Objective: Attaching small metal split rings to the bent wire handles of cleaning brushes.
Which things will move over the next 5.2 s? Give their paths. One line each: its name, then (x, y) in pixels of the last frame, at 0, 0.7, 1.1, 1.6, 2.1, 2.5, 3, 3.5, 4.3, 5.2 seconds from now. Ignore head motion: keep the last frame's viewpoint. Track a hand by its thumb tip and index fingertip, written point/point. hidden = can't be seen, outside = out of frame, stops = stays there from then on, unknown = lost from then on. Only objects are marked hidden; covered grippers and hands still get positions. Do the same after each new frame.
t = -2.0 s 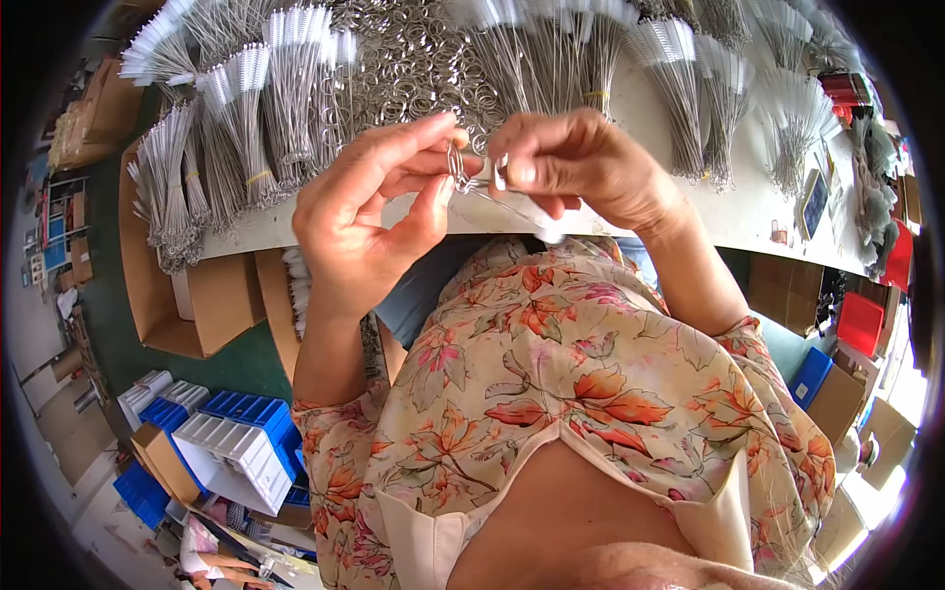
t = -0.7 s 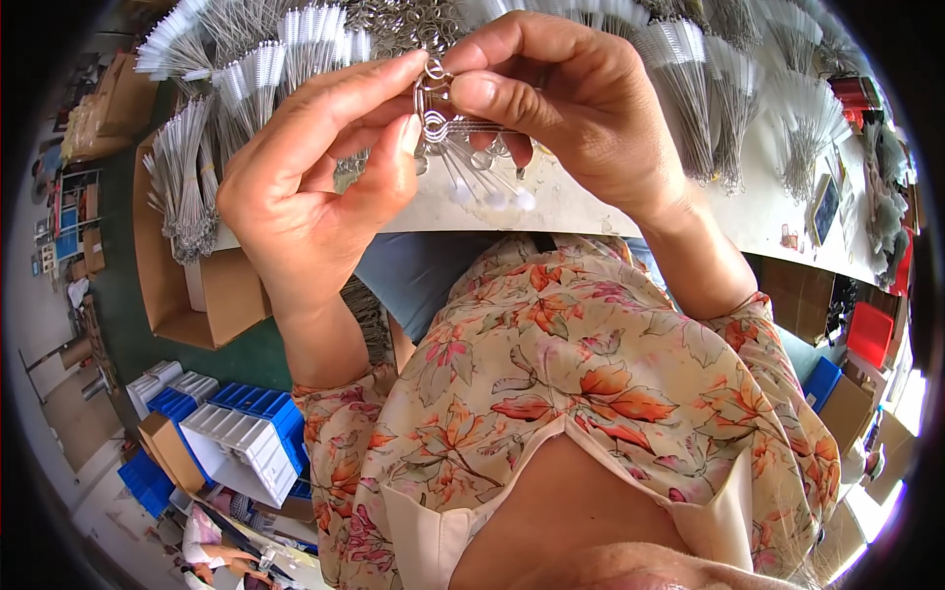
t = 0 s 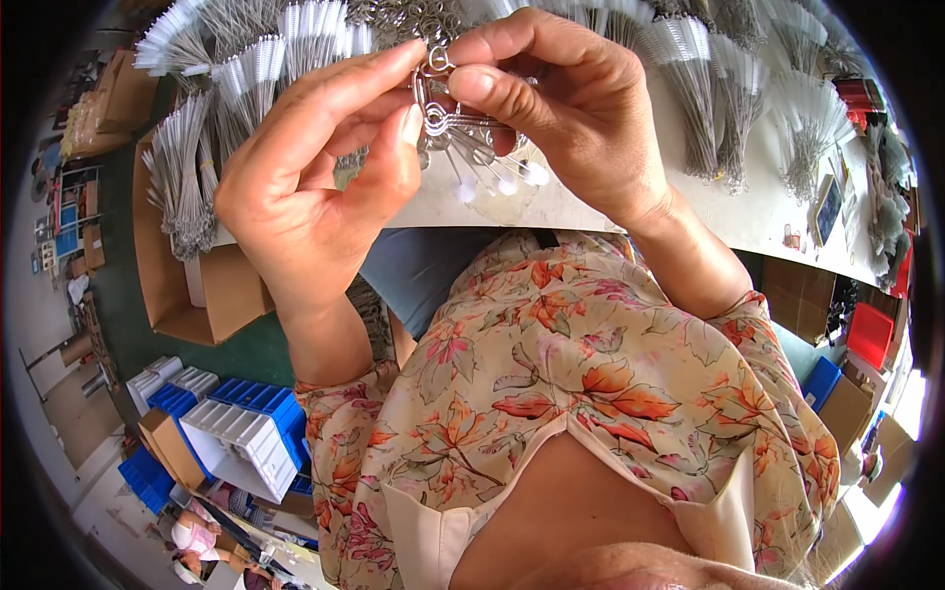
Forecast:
ringed set of white-bristled wire brushes: (470, 142) (472, 143) (472, 140) (436, 137) (379, 208) (268, 284) (329, 346) (352, 367) hidden hidden
left hand: (397, 111)/(397, 43) (396, 107)/(386, 46) (403, 107)/(400, 47) (391, 91)/(388, 55) (288, 157)/(317, 120) (199, 281)/(216, 257) (365, 313)/(366, 312) (366, 359)/(356, 373) (371, 358)/(372, 365) (232, 9)/(219, 16)
right hand: (460, 89)/(444, 80) (461, 92)/(443, 55) (481, 84)/(447, 36) (456, 107)/(439, 88) (367, 156)/(356, 149) (274, 285)/(264, 262) (408, 201)/(412, 196) (409, 198)/(418, 198) (415, 219)/(417, 221) outside

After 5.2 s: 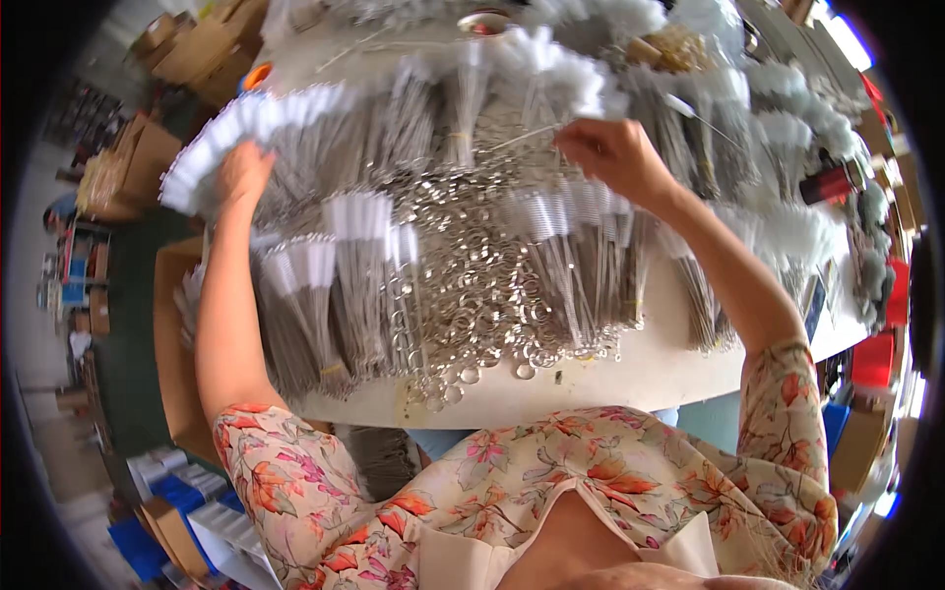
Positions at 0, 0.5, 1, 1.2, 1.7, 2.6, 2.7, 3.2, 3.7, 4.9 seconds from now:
bunch of large white-bristled wire brushes: (543, 133) (552, 61) (680, 62) (681, 120) (661, 63) (545, 154) (471, 245) hidden hidden (623, 355)
single white-bristled wire brush: hidden (358, 50) (383, 94) (383, 70) (358, 109) (491, 170) hidden hidden hidden hidden
left hand: (274, 144)/(260, 147) (364, 75)/(356, 90) (380, 110)/(374, 121) (377, 90)/(372, 97) (353, 146)/(367, 142) (557, 246)/(557, 226) (522, 268)/(518, 258) (550, 418)/(443, 311) (579, 458)/(577, 447) (490, 381)/(491, 357)
right hand: (570, 151)/(569, 145) (549, 87)/(554, 91) (687, 73)/(688, 73) (697, 126)/(696, 117) (669, 82)/(670, 81) (521, 239)/(505, 222) (592, 290)/(556, 236) (543, 380)/(533, 381) (585, 452)/(586, 458) (517, 419)/(514, 412)

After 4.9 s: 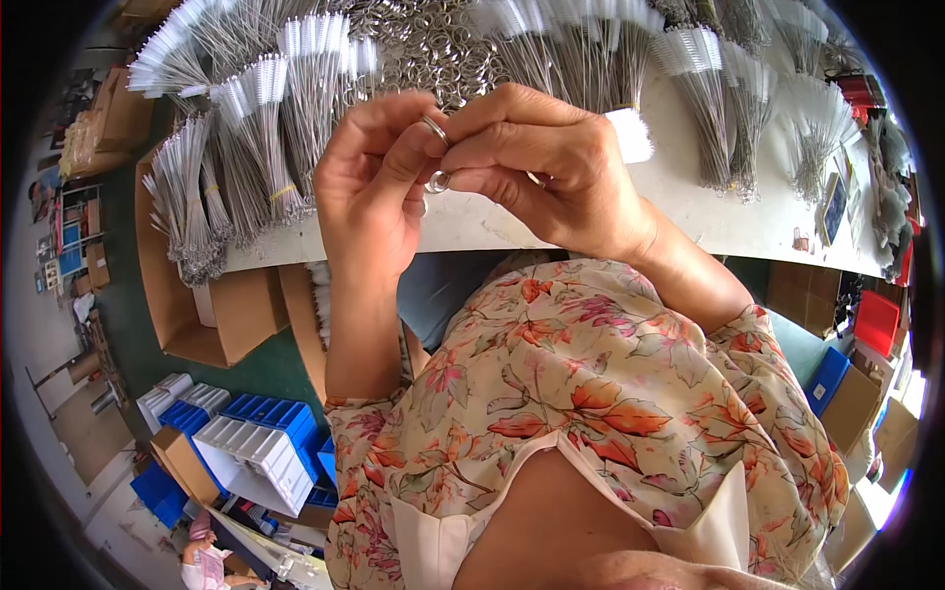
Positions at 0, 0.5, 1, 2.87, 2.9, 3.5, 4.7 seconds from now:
bunch of large white-bristled wire brushes: (614, 140) (627, 115) (455, 161) (553, 195) stops
small metal split ring: (434, 128) (440, 177) (434, 159) (463, 227) stops
left hand: (422, 134)/(421, 99) (425, 176)/(445, 137) (426, 181)/(388, 124) (328, 120)/(330, 123) (315, 136)/(322, 135) (217, 181)/(220, 186) (271, 123)/(295, 117)
right hand: (462, 181)/(455, 167) (494, 209)/(471, 203) (460, 159)/(443, 183) (708, 87)/(716, 84) (710, 87)/(717, 86) (767, 94)/(768, 96) (815, 133)/(814, 133)

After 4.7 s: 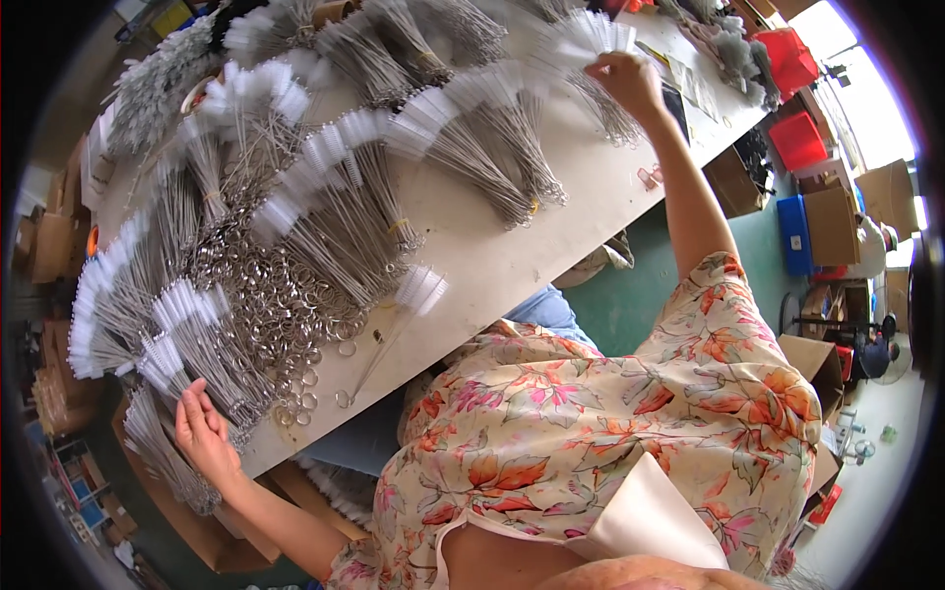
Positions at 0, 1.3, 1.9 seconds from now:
bunch of thin wire brushes: hidden (298, 396) (560, 204)
left hand: (185, 393)/(197, 378) (370, 456)/(230, 317) (345, 400)/(329, 401)
right hand: (594, 69)/(593, 69) (293, 395)/(297, 393) (489, 275)/(485, 275)

